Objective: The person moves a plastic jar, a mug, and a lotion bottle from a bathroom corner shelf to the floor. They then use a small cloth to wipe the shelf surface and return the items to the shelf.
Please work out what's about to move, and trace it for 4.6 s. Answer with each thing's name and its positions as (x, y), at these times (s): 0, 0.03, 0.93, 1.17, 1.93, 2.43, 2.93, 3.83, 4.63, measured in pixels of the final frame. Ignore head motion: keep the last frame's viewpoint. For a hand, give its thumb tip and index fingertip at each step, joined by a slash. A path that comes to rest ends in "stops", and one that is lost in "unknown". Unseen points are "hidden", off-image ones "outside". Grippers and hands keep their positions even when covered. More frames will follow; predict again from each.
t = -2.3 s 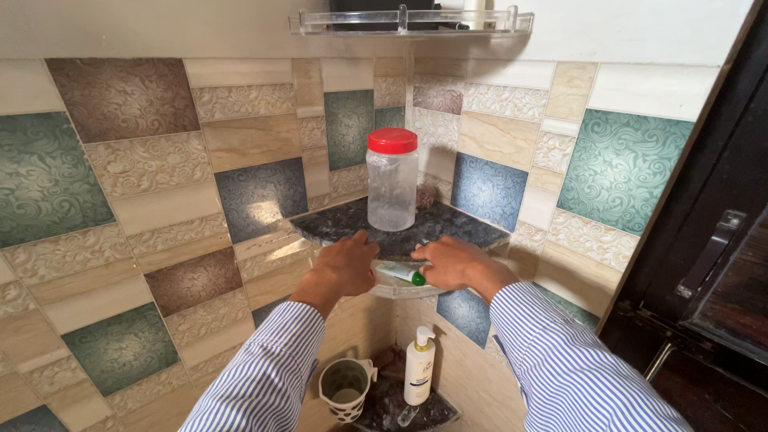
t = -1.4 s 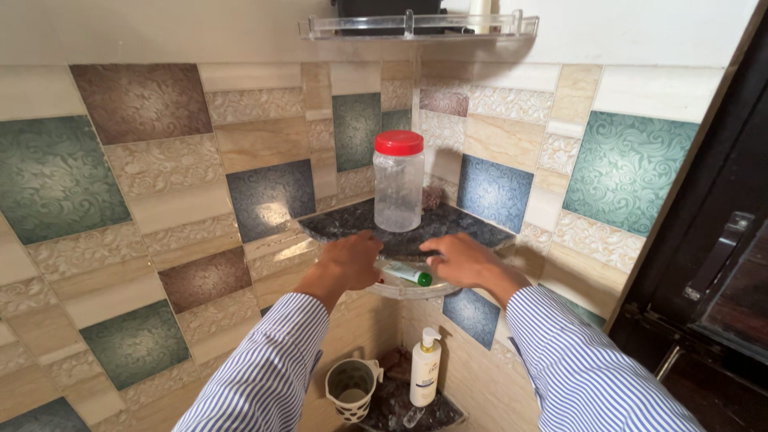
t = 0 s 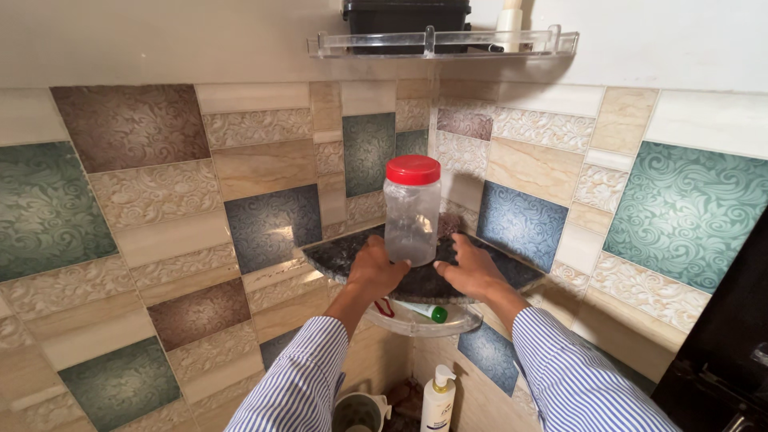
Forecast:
clear plastic jar with red lid: (412, 211) (412, 211) (418, 209) (418, 207) (405, 206) (372, 254) (351, 289) (170, 401) outside
left hand: (408, 264)/(380, 247) (407, 263)/(380, 245) (413, 260)/(390, 229) (411, 257)/(387, 228) (405, 269)/(372, 214) (373, 325)/(336, 257) (355, 362)/(306, 291) outside/(113, 406) outside
right hand: (438, 266)/(456, 234) (437, 266)/(454, 234) (424, 257)/(443, 225) (424, 254)/(441, 221) (447, 210)/(435, 210) (425, 237)/(406, 228) (394, 285)/(371, 265) outside/(215, 351) outside

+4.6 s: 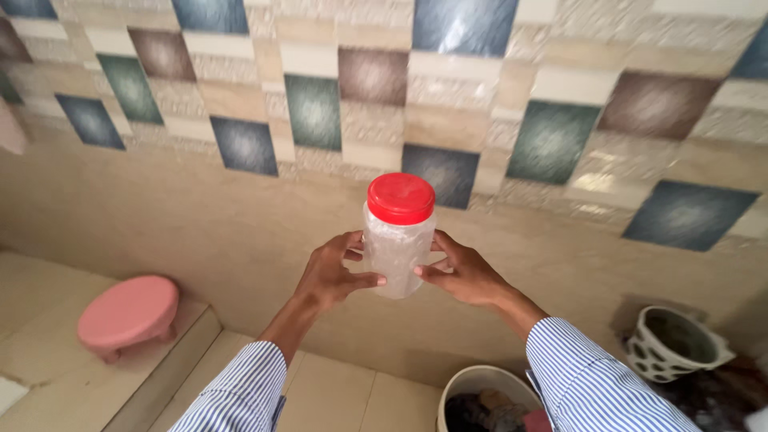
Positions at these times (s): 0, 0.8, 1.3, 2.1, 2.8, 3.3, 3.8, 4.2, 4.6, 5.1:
clear plastic jar with red lid: (397, 235) (357, 303) (355, 361) (364, 379) stops
left hand: (385, 284)/(368, 233) (348, 334)/(334, 303) (342, 389)/(335, 357) (352, 403)/(345, 373) (352, 403)/(345, 373) (352, 405)/(344, 373) (335, 404)/(333, 373) (324, 363)/(321, 341) (370, 335)/(368, 313) (456, 318)/(458, 293)
right hand: (415, 271)/(420, 230) (374, 323)/(376, 301) (374, 379)/(372, 354) (378, 398)/(380, 372) (377, 397)/(379, 373) (379, 398)/(380, 372) (393, 388)/(393, 364) (393, 350)/(397, 341) (419, 328)/(422, 318) (492, 326)/(498, 315)

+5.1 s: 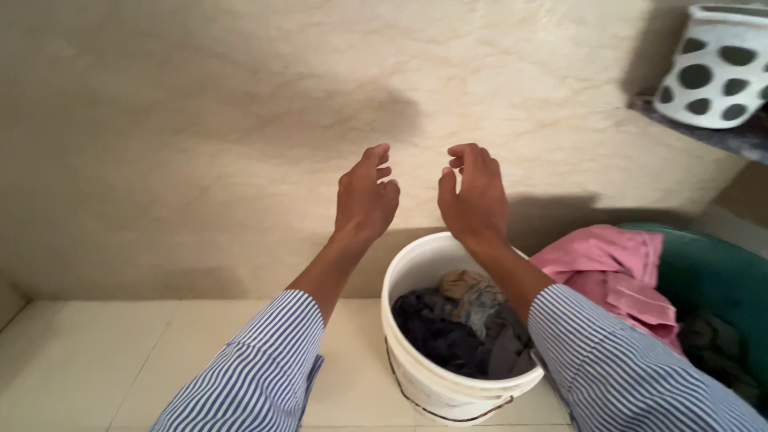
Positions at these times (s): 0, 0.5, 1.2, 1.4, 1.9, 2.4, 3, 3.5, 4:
white mug with gray spots: (718, 67) (718, 67) (718, 67) (692, 51) (692, 59) (675, 58) (570, 70) (419, 169) (267, 272)
left hand: (390, 182)/(385, 146) (477, 138)/(480, 102) (599, 135)/(588, 59) (611, 137)/(600, 62) (622, 133)/(619, 62) (599, 108)/(607, 48) (525, 90)/(499, 83) (399, 178)/(381, 160) (253, 285)/(234, 265)
right hand: (446, 171)/(451, 154) (539, 147)/(548, 121) (627, 124)/(699, 51) (632, 128)/(678, 53) (647, 104)/(649, 60) (632, 106)/(629, 68) (542, 90)/(535, 82) (445, 138)/(444, 123) (327, 230)/(325, 216)

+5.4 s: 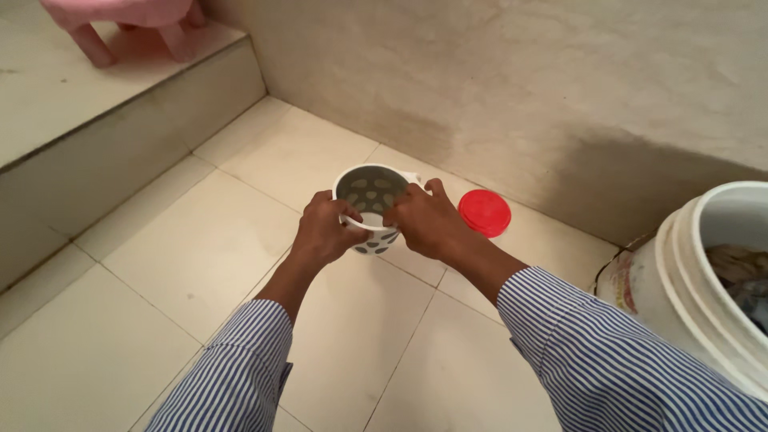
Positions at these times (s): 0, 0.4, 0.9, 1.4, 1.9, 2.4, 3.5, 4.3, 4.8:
white mug with gray spots: (372, 208) (369, 216) (369, 221) (368, 227) (367, 227) (372, 237) hidden hidden hidden
left hand: (366, 236)/(355, 222) (364, 245)/(353, 231) (365, 250)/(353, 237) (363, 255)/(353, 241) (362, 262)/(351, 244) (364, 219)/(350, 206) (704, 11)/outside outside outside
right hand: (406, 228)/(390, 227) (409, 234)/(390, 238) (405, 237)/(391, 244) (401, 240)/(390, 246) (399, 245)/(390, 252) (406, 234)/(405, 239) outside outside unknown

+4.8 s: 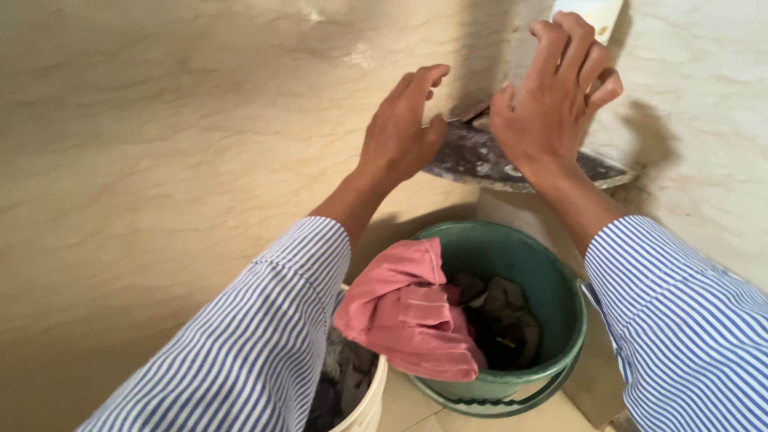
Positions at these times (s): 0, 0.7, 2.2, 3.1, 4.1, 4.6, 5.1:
white Dove pump bottle: (590, 22) (590, 22) (612, 69) (326, 97) outside outside outside
left hand: (439, 118)/(443, 66) (519, 137)/(482, 91) (510, 134)/(501, 83) (345, 146)/(305, 94) outside/(92, 366) outside outside
right hand: (518, 97)/(537, 41) (535, 112)/(598, 74) (510, 109)/(552, 91) (302, 128)/(344, 100) outside/(143, 329) outside outside

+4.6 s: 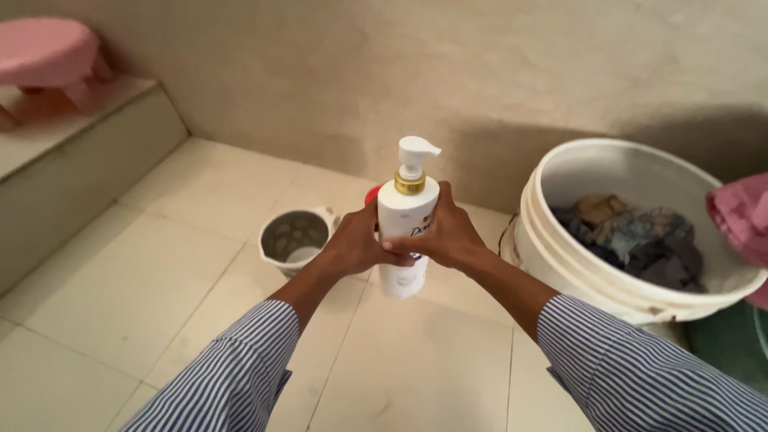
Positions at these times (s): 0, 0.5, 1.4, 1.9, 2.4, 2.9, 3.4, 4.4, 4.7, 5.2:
white Dove pump bottle: (406, 228) (406, 264) (406, 274) (419, 294) (419, 294) hidden hidden hidden hidden hidden
left hand: (409, 266)/(397, 201) (407, 301)/(395, 245) (400, 303)/(393, 258) (384, 220)/(391, 198) (529, 96)/(535, 50) outside outside outside outside outside
right hand: (388, 246)/(424, 192) (392, 287)/(422, 235) (400, 299)/(425, 243) (496, 208)/(493, 176) (651, 101)/(684, 53) outside outside outside outside outside

